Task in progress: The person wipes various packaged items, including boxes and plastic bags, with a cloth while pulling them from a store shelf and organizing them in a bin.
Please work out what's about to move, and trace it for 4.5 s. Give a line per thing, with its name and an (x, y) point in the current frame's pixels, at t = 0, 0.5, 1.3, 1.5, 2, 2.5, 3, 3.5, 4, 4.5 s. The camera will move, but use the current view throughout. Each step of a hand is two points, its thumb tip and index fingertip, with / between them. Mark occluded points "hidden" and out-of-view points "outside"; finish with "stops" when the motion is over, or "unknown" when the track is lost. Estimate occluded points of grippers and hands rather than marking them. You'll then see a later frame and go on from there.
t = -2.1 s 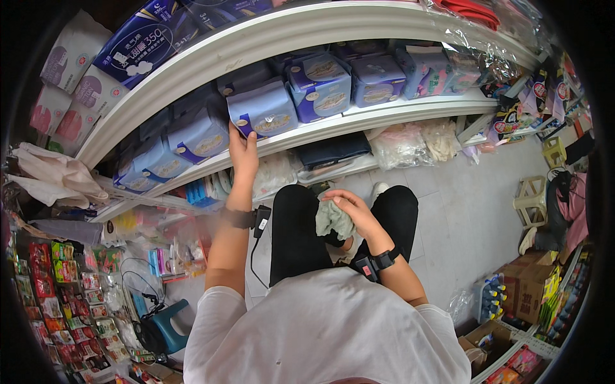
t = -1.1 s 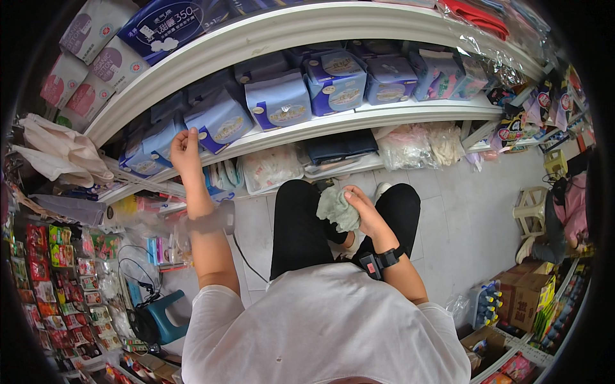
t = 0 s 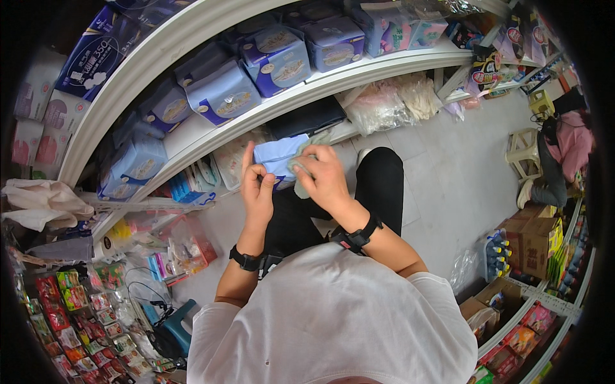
gray-green cleaning cloth: (309, 158) (332, 148) (333, 169) (306, 162) (324, 157) (338, 157) (335, 158) (282, 176) (284, 179) (318, 178)
lavender and purple sanitary pad pack: (281, 158) (287, 174) (283, 184) (281, 180) (278, 173) (303, 177) (307, 186) (301, 209) (294, 193) (286, 177)
left hand: (272, 172)/(267, 177) (269, 178)/(265, 182) (250, 174)/(252, 177) (241, 166)/(250, 164) (234, 168)/(246, 162) (264, 176)/(264, 161) (269, 178)/(278, 163) (273, 178)/(274, 177) (277, 178)/(273, 183) (256, 178)/(261, 171)
right hand: (297, 170)/(298, 161) (324, 153)/(324, 146) (334, 162)/(331, 157) (309, 176)/(304, 150) (325, 172)/(324, 144) (330, 170)/(321, 157) (331, 166)/(321, 165) (287, 202)/(278, 180) (293, 195)/(283, 177) (319, 188)/(311, 168)

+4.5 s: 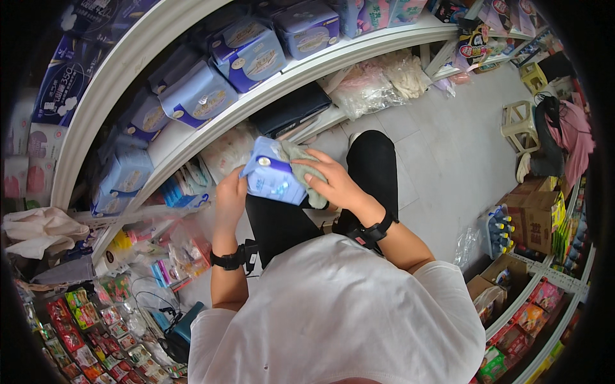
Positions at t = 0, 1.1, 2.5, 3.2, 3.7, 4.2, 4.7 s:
gray-green cleaning cloth: (305, 171) (323, 173) (299, 191) (300, 193) (305, 188) (313, 187) (318, 178)
lavender and purple sanitary pad pack: (274, 172) (279, 180) (149, 164) (159, 135) (154, 137) stops
left hand: (243, 177)/(246, 169) (241, 176)/(242, 161) (151, 182)/(134, 180) (151, 150)/(137, 147) (124, 179)/(101, 177) (195, 341)/(183, 344) (197, 347)/(194, 339)
right hand: (307, 181)/(297, 162) (315, 170)/(302, 163) (296, 201)/(288, 176) (295, 202)/(291, 179) (301, 195)/(299, 171) (312, 193)/(311, 172) unknown

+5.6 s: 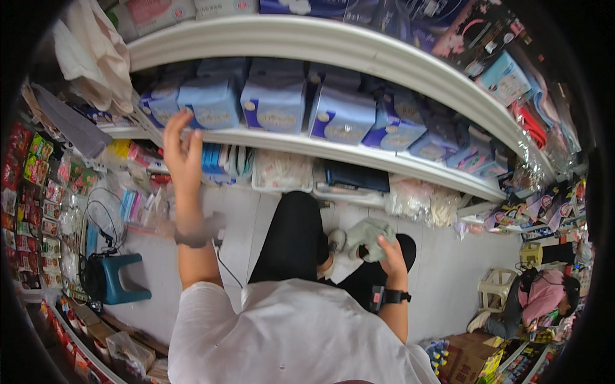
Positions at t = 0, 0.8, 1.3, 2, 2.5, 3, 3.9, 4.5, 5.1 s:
gray-green cleaning cloth: (369, 238) (392, 235) (391, 235) (391, 236) (391, 236) (387, 233) (356, 226) (368, 234) (382, 236)
light blue sanitary pad pack: (210, 104) (214, 102) (214, 109) (216, 110) (214, 111) (195, 126) (339, 232) (350, 243) (359, 250)
left hand: (198, 132)/(191, 115) (191, 103)/(175, 89) (191, 111)/(179, 98) (191, 118)/(182, 107) (189, 118)/(183, 118) (165, 138)/(164, 132) (344, 218)/(340, 217) (346, 210)/(342, 216) (364, 211)/(358, 213)
right hand: (380, 238)/(376, 226) (412, 237)/(401, 229) (411, 237)/(399, 227) (411, 238)/(399, 227) (411, 238)/(398, 227) (405, 234)/(394, 223) (350, 227)/(362, 198) (365, 226)/(358, 200) (371, 233)/(374, 209)

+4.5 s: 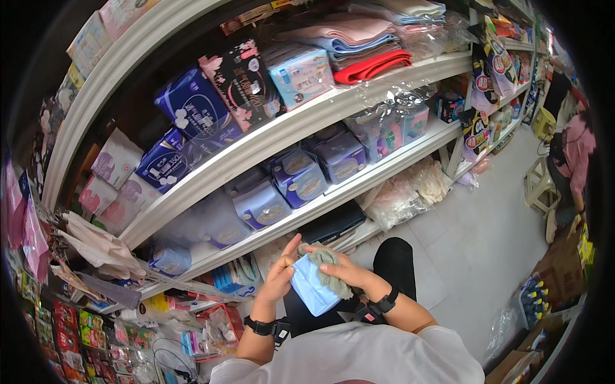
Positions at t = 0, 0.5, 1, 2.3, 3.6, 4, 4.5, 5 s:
gray-green cleaning cloth: (331, 269) (338, 263) (342, 268) (350, 280) (337, 247) (352, 250) (332, 240) (339, 246)
light blue sanitary pad pack: (312, 285) (324, 286) (316, 285) (320, 279) (310, 256) (327, 269) (316, 268) (303, 253)
left hand: (293, 265)/(296, 271) (310, 257)/(311, 260) (298, 260)/(299, 265) (290, 259)/(296, 259) (290, 251)/(295, 243) (306, 267)/(313, 259) (298, 252)/(306, 249) (272, 251)/(280, 243)
right hand: (320, 265)/(308, 251) (323, 268)/(316, 250) (328, 270)/(323, 256) (336, 261)/(320, 270) (326, 266)/(328, 246) (340, 247)/(342, 240) (322, 265)/(324, 241) (329, 261)/(334, 235)

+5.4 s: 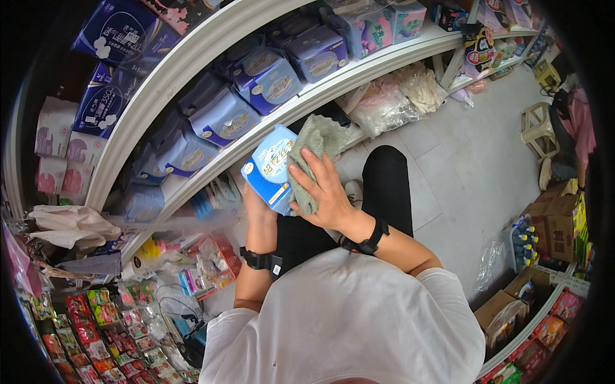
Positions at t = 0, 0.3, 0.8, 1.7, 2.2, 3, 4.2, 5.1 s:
gray-green cleaning cloth: (313, 158) (328, 153) (341, 154) (288, 172) (295, 180) (324, 165) (305, 181) (326, 185)
light blue sanitary pad pack: (273, 170) (287, 164) (291, 165) (295, 180) (291, 186) (298, 201) (271, 182) (275, 184)
left hand: (255, 167)/(262, 157) (259, 171)/(266, 163) (254, 172)/(262, 164) (274, 181)/(273, 167) (270, 183)/(276, 169) (265, 188)/(272, 181) (242, 178)/(254, 162) (234, 184)/(244, 168)
right hand: (292, 205)/(291, 167) (309, 171)/(326, 131) (330, 149)/(330, 137) (294, 210)/(277, 185) (303, 199)/(290, 174) (310, 167)/(309, 151) (302, 179)/(295, 149) (312, 171)/(304, 174)

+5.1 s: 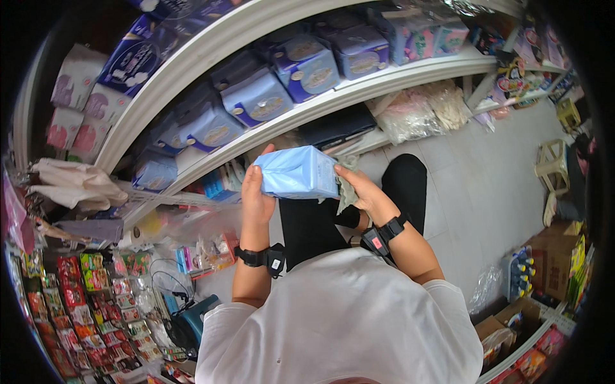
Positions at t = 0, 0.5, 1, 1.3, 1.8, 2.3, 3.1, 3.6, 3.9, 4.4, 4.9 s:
gray-green cleaning cloth: (347, 182) (326, 182) (345, 180) (358, 181) (354, 180) (352, 181) (341, 184) (342, 185) (337, 187) (329, 179) (345, 180)
light blue sanitary pad pack: (297, 173) (226, 182) (165, 165) (174, 156) stops
blue and purple sanitary pad pack: (154, 174) (154, 174) (154, 174) (154, 174) (154, 174) (156, 175) (162, 179) (164, 179) (165, 186) (197, 209) (298, 180)
left hand: (257, 166)/(269, 151) (201, 197)/(200, 183) (152, 178)/(150, 174) (158, 162)/(158, 164) (156, 162)/(153, 163) (144, 178)/(136, 184) (141, 194)/(142, 193) (149, 200)/(149, 197) (153, 209)/(154, 205) (179, 234)/(180, 226) (267, 198)/(272, 183)
right hand: (336, 166)/(326, 168) (322, 175)/(317, 171) (343, 170)/(338, 169) (355, 168)/(350, 168) (354, 168)/(349, 168) (351, 169)/(347, 169) (339, 173)/(336, 172) (339, 175)/(335, 174) (336, 175)/(331, 175) (335, 170)/(323, 171) (334, 167)/(322, 164)

